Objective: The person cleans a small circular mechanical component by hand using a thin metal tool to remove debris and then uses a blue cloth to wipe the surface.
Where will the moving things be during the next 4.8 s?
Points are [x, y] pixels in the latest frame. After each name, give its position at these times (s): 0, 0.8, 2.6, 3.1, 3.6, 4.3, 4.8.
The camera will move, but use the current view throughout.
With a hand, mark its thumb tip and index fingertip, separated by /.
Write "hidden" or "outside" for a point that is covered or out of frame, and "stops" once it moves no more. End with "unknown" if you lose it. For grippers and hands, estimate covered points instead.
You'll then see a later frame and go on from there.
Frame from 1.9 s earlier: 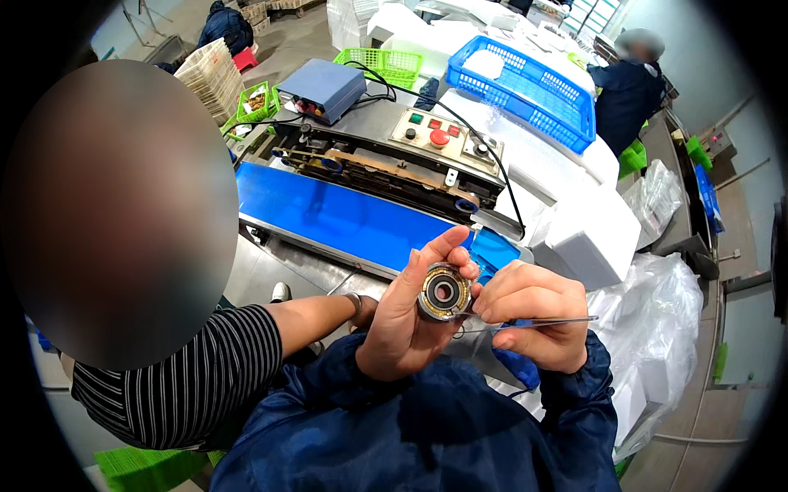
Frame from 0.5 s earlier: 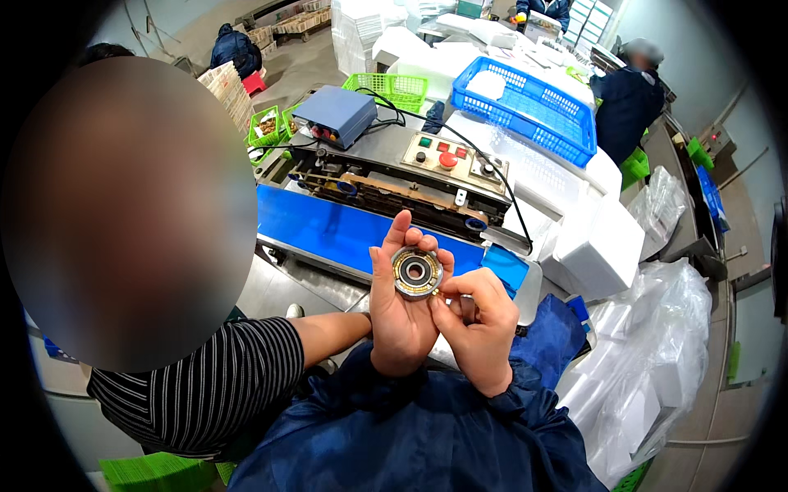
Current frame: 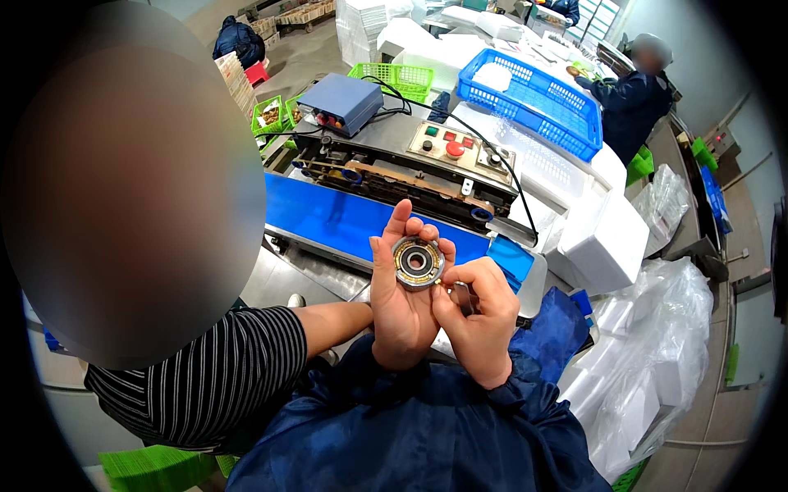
round metal type wheel with brass ring: [417, 263] [408, 274] [377, 311] stops
metal tweezers: [464, 296] [567, 259] [479, 268] [480, 268] [477, 269] [483, 258] [478, 260]
left hand: [365, 237]/[404, 202] [362, 242]/[403, 211] [324, 286]/[373, 251] [325, 286]/[374, 251] unknown
right hand: [441, 286]/[449, 280] [542, 266]/[544, 266] [486, 276]/[489, 271] [486, 276]/[487, 273] [484, 275]/[486, 270] [493, 267]/[495, 261] [491, 269]/[493, 263]

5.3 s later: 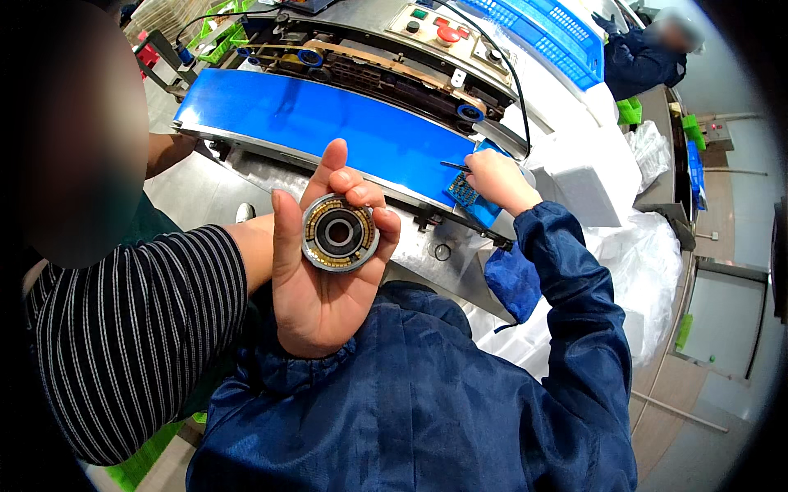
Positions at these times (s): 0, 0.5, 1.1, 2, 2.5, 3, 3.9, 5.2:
round metal type wheel with brass ring: [339, 232] [334, 231] [338, 227] [343, 221] [341, 220] [342, 223] [331, 230] [366, 199]
metal tweezers: [456, 166] [460, 160] [457, 177] [472, 167] [474, 163] [459, 170] [444, 172] [522, 250]
right hand: [476, 172]/[476, 173] [470, 174]/[473, 169] [465, 186]/[466, 179] [471, 179]/[478, 174] [471, 178]/[472, 174] [466, 185]/[467, 173] [464, 175]/[461, 172] [510, 241]/[502, 240]

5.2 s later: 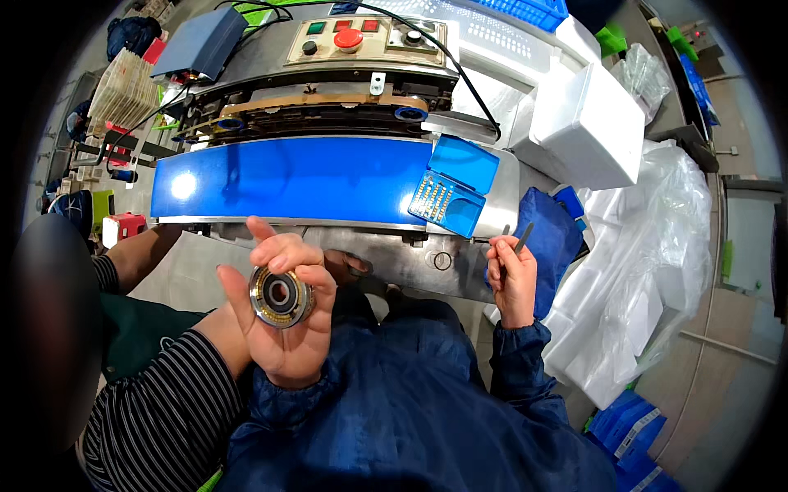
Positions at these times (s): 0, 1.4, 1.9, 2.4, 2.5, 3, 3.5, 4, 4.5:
round metal type wheel with brass ring: [281, 295] [294, 283] [298, 281] [309, 225] [319, 184] [288, 174] [290, 186] [281, 214] [288, 225]
metal tweezers: [517, 248] [488, 212] [488, 208] [536, 203] [567, 229] [471, 231] [438, 236] [499, 358] [320, 369]
left hand: [215, 270]/[245, 221] [224, 263]/[266, 206] [229, 259]/[273, 202] [246, 191]/[292, 143] [244, 162]/[289, 114] [207, 149]/[257, 89] [204, 163]/[255, 99] [197, 192]/[243, 125] [203, 201]/[243, 136]
right hand: [501, 241]/[493, 242] [469, 211]/[467, 203] [472, 208]/[469, 202] [528, 195]/[521, 185] [542, 211]/[537, 199] [442, 218]/[430, 203] [425, 226]/[407, 216] [420, 332]/[385, 323] [349, 311]/[310, 313]

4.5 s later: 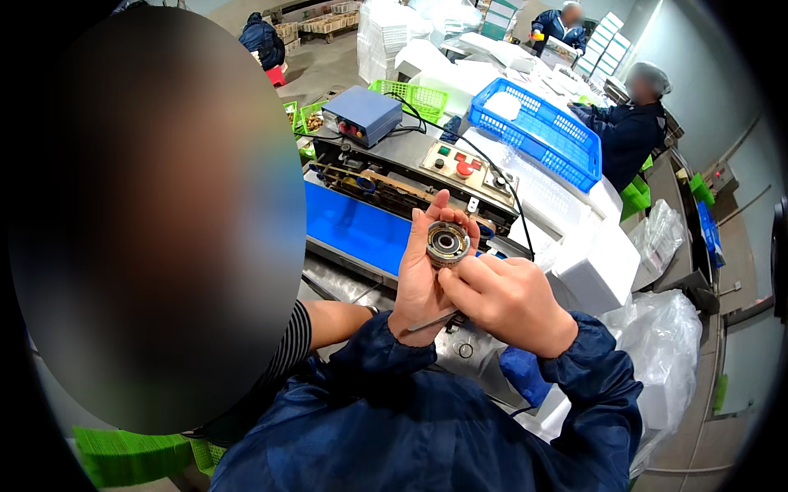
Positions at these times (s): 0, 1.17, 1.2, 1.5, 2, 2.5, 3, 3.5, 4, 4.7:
round metal type wheel with brass ring: [447, 244] [457, 241] [457, 241] [458, 241] [454, 245] [454, 246] [455, 246] [458, 250] [462, 250] [467, 253]
metal tweezers: [433, 321] [497, 266] [497, 266] [489, 264] [485, 269] [478, 266] [494, 316] [494, 301] [504, 285] [512, 273]
left hand: [411, 210]/[445, 194] [424, 205]/[458, 197] [425, 205]/[459, 197] [426, 206]/[458, 199] [419, 209]/[451, 200] [418, 211]/[449, 202] [423, 208]/[457, 201] [429, 212]/[463, 204] [430, 213]/[466, 205] [435, 213]/[471, 208]
right hand: [467, 289]/[456, 278] [482, 261]/[489, 254] [482, 261]/[489, 254] [480, 263]/[487, 257] [475, 265]/[483, 262] [471, 265]/[478, 260] [483, 289]/[483, 272] [474, 281]/[480, 269] [481, 272]/[491, 262] [481, 269]/[495, 261]

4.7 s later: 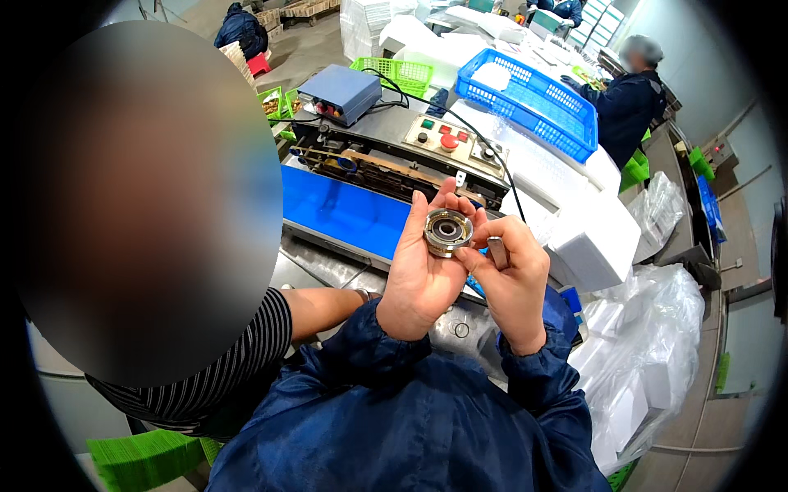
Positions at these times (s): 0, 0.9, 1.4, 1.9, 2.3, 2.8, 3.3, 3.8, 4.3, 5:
round metal type wheel with brass ring: [448, 232] [445, 237] [437, 237] [411, 247] [389, 264] [392, 267] [394, 267] [395, 263] stops
metal tweezers: [497, 252] [484, 249] [525, 249] [562, 317] [537, 323] [525, 302] [516, 300] stops
left hand: [411, 191]/[450, 183] [405, 199]/[444, 187] [402, 198]/[438, 188] [380, 207]/[420, 193] [356, 229]/[391, 212] stops
right hand: [464, 249]/[478, 240] [449, 254]/[474, 237] [473, 259]/[495, 234] [572, 304]/[557, 298] [542, 317]/[527, 316] [514, 298]/[513, 291] [497, 293]/[498, 290] [489, 294]/[492, 289] [489, 293]/[492, 288] [495, 292]/[496, 291]

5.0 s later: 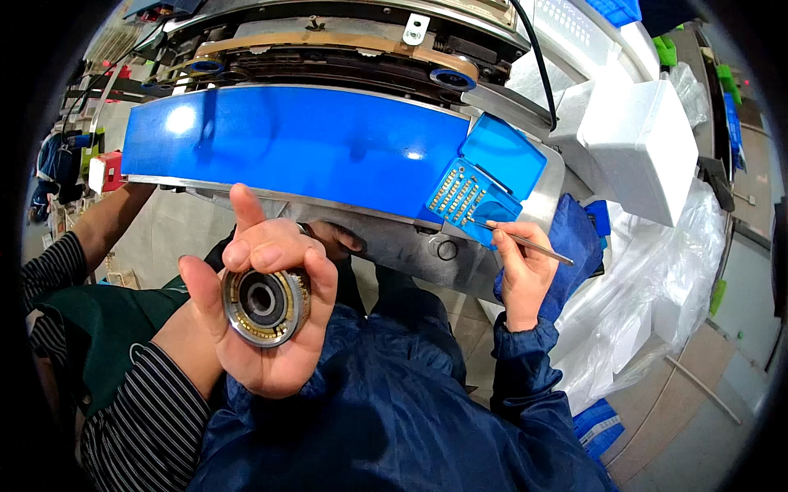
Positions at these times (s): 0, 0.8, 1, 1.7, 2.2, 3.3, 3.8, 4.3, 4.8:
round metal type wheel with brass ring: [265, 304] hidden hidden [269, 304] [285, 291] [355, 267] [330, 307] [324, 324] [333, 334]
metal tweezers: [522, 242] [520, 242] [519, 241] [516, 238] [525, 266] [506, 476] outside outside outside
right hand: [496, 231]/[497, 227] [490, 230]/[494, 224] [489, 229]/[492, 224] [485, 226]/[491, 220] [492, 239]/[501, 234] [452, 440]/[474, 459] [409, 467]/[436, 482] [407, 468]/[436, 487] [415, 481]/[448, 488]

